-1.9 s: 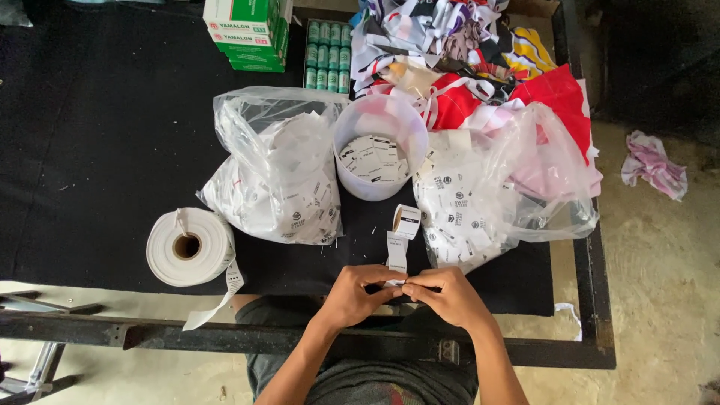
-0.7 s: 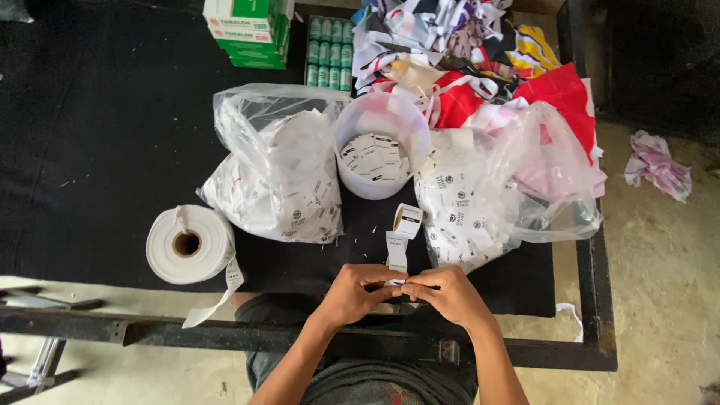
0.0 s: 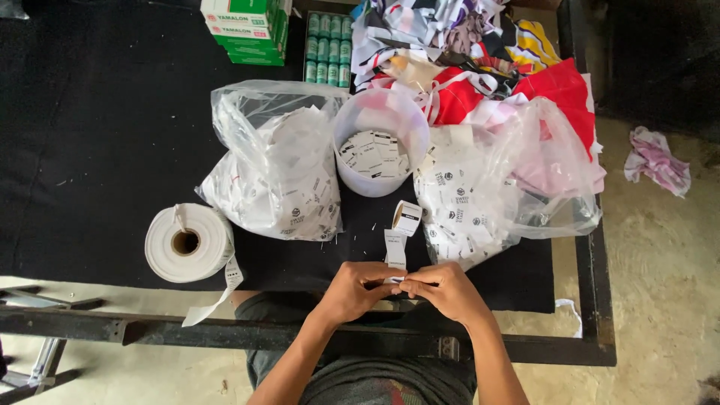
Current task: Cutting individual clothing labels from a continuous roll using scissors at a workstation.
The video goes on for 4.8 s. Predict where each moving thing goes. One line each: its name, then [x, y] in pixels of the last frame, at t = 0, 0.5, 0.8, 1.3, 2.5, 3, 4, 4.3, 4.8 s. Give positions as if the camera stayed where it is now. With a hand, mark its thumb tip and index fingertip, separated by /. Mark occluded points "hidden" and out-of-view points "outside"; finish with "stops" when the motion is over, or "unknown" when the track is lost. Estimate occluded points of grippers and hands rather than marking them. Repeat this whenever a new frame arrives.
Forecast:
red and green thread snips: hidden hidden hidden hidden hidden hidden [418, 280] [433, 277] [424, 270]
left hand: [401, 286]/[411, 273] [403, 285]/[409, 270] [401, 286]/[411, 272] [403, 286]/[411, 271] [403, 285]/[409, 270] [402, 284]/[410, 270] [401, 285]/[409, 271] [393, 278]/[408, 269] [391, 274]/[402, 266]
right hand: [404, 285]/[396, 281] [408, 282]/[400, 279] [405, 283]/[399, 280] [405, 283]/[398, 282] [404, 282]/[397, 280] [403, 284]/[398, 283] [407, 288]/[405, 276] [424, 282]/[419, 263] [422, 281]/[418, 255]

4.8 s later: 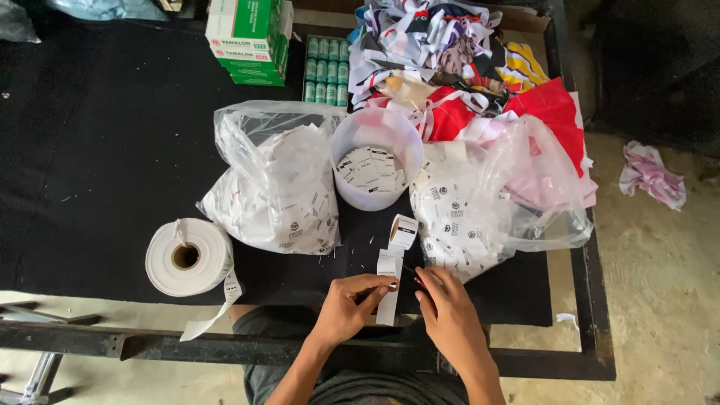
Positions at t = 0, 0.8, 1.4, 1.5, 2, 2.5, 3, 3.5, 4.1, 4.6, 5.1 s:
small roll of printed labels: [403, 232] [403, 232] [403, 232] [403, 232] [403, 232] [403, 232] [404, 234] [404, 226] [400, 215] stops
short piece of white labels: [389, 266] [417, 212] [353, 164] [350, 165] [351, 166] [369, 170] [369, 170] [369, 170] [369, 170] [369, 170] hidden
left hand: [388, 287]/[398, 280] [373, 305]/[381, 295] [374, 305]/[379, 293] [374, 304]/[380, 295] [374, 304]/[380, 294] [377, 307]/[380, 298] [388, 315]/[358, 332] [387, 339]/[358, 348] [383, 358]/[352, 367] [375, 352]/[347, 359] [369, 324]/[358, 341]
right hand: [418, 294]/[414, 268] [414, 235]/[410, 230] [379, 164]/[388, 173] [380, 167]/[382, 171] [360, 175]/[368, 176] [413, 227]/[417, 240] [404, 248]/[399, 250] [411, 223]/[412, 233] [399, 224]/[396, 215] [407, 221]/[411, 210] [403, 236]/[419, 206]

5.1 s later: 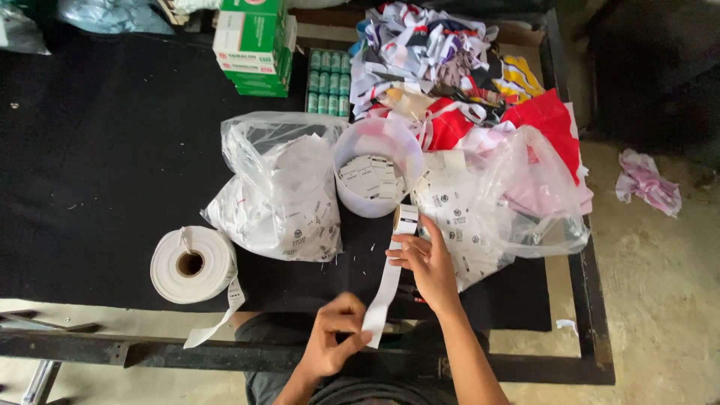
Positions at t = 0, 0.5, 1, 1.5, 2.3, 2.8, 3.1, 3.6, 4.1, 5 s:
left hand: [373, 329]/[362, 347] [371, 284]/[386, 288] [379, 272]/[385, 252] [389, 284]/[391, 273] [389, 284]/[394, 275] [387, 283]/[391, 277] [388, 284]/[390, 278] [387, 283]/[389, 279] [387, 282]/[389, 277] [386, 288]/[392, 290]
right hand: [405, 242]/[420, 213] [391, 294]/[384, 283] [398, 285]/[391, 282] [395, 288]/[405, 286] [394, 286]/[390, 279] [394, 286]/[391, 279] [394, 286]/[392, 279] [393, 285]/[391, 280] [395, 284]/[393, 282] [391, 296]/[391, 294]

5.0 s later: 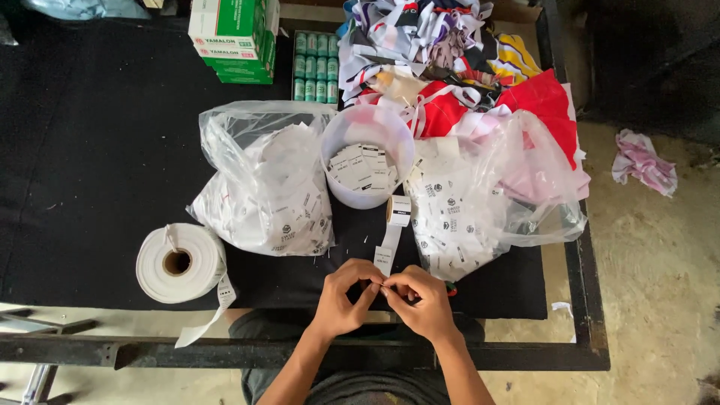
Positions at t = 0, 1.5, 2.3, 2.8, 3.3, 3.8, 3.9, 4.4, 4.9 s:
red and green thread snips: [451, 290] [451, 290] [451, 290] [451, 290] [451, 290] [451, 290] [451, 290] [451, 290] [414, 289]
left hand: [378, 282]/[384, 283] [382, 281]/[385, 278] [375, 278]/[381, 274] [376, 277]/[380, 273] [376, 277]/[380, 274] [376, 277]/[379, 271] [377, 275]/[376, 263] [382, 282]/[383, 278] [380, 280]/[383, 277]
right hand: [383, 289]/[383, 287] [386, 284]/[387, 288] [388, 285]/[391, 290] [386, 284]/[387, 278] [389, 282]/[389, 282] [390, 281]/[389, 280] [391, 281]/[390, 279] [387, 287]/[386, 285] [408, 298]/[409, 279]

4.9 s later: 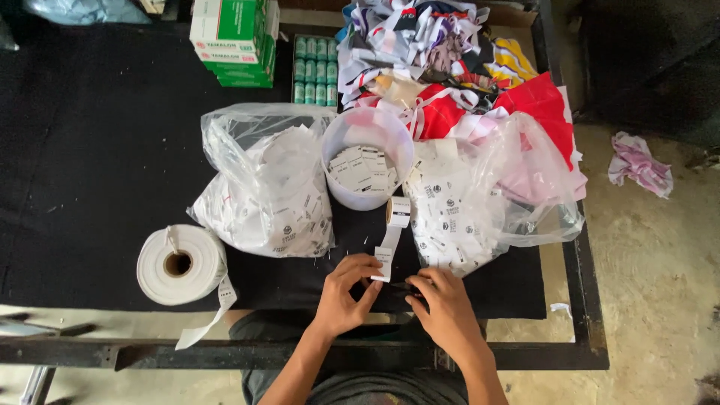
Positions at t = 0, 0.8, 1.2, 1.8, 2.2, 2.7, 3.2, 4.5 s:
left hand: [381, 281]/[384, 278] [388, 286]/[388, 280] [386, 285]/[387, 281] [386, 285]/[389, 279] [380, 285]/[393, 278] [380, 270]/[378, 260] [375, 270]/[379, 257] [379, 290]/[393, 265]
right hand: [408, 300]/[409, 280] [392, 294]/[391, 283] [391, 290]/[391, 287] [390, 289]/[388, 289] [394, 293]/[389, 291] [399, 291]/[397, 293] [395, 291]/[393, 293] [391, 291]/[389, 293]

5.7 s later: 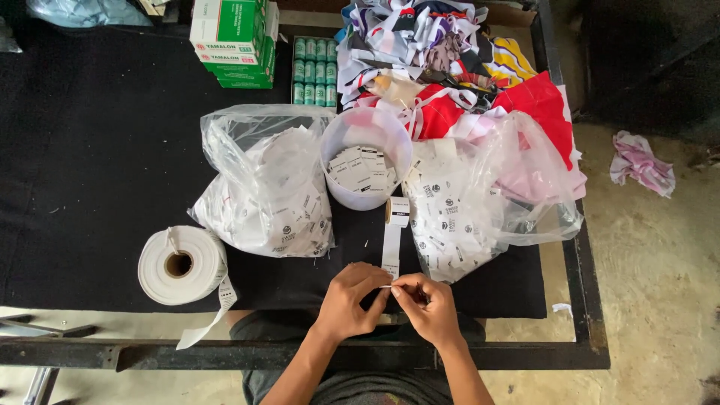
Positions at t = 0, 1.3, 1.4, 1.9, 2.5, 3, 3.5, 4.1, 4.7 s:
red and green thread snips: [417, 295] [418, 292] [418, 293] [421, 292] [420, 293] [412, 281] [407, 283] [403, 288] [403, 290]
right hand: [395, 290]/[392, 289] [397, 287]/[393, 285] [396, 289]/[393, 288] [397, 287]/[394, 285] [397, 288]/[393, 287] [405, 283]/[398, 280] [407, 289]/[400, 290] [404, 292]/[400, 299] [402, 289]/[399, 302]

